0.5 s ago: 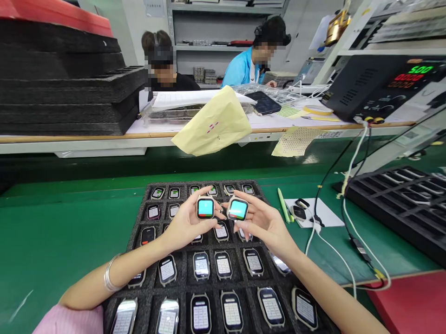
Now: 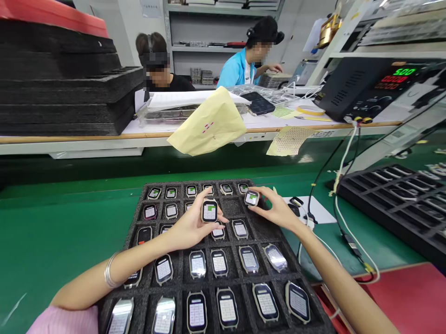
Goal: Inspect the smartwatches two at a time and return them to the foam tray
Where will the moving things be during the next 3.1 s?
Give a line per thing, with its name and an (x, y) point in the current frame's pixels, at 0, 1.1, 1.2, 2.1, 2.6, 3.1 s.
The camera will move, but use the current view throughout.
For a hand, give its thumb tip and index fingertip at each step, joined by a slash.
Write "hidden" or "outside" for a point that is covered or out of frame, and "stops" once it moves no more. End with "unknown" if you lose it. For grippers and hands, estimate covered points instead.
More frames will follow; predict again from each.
square smartwatch without strap: (252, 199) (256, 210) stops
square smartwatch without strap: (190, 207) (190, 213) (190, 214) (196, 192) (202, 204) (198, 205)
square smartwatch without strap: hidden (211, 211) (212, 212) (230, 194) stops
left hand: (221, 225)/(214, 188) (190, 217)/(190, 209) (191, 217)/(190, 209) (201, 204)/(205, 185) (206, 208)/(212, 190) (202, 203)/(210, 191)
right hand: (250, 206)/(247, 191) (209, 220)/(211, 207) (208, 221)/(210, 207) (223, 205)/(224, 182) (231, 190)/(225, 182) (231, 194)/(225, 180)

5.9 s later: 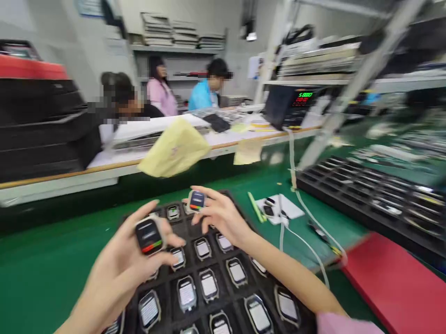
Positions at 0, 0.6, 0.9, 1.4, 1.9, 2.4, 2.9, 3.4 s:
square smartwatch without strap: (149, 235) (160, 220) (165, 222) (161, 220) (160, 222) (160, 223) (165, 221) (168, 230)
square smartwatch without strap: (197, 200) (191, 215) (194, 216) (190, 215) (190, 221) (188, 220) (186, 212) (189, 224)
left hand: (159, 246)/(151, 205) (171, 223)/(166, 196) (172, 223)/(171, 200) (173, 227)/(168, 198) (171, 221)/(171, 204) (173, 230)/(168, 202) (176, 229)/(168, 201) (170, 238)/(170, 220)
right hand: (200, 210)/(192, 190) (192, 217)/(186, 201) (192, 214)/(187, 205) (190, 223)/(184, 202) (192, 215)/(184, 207) (188, 227)/(183, 205) (189, 222)/(181, 206) (186, 232)/(183, 218)

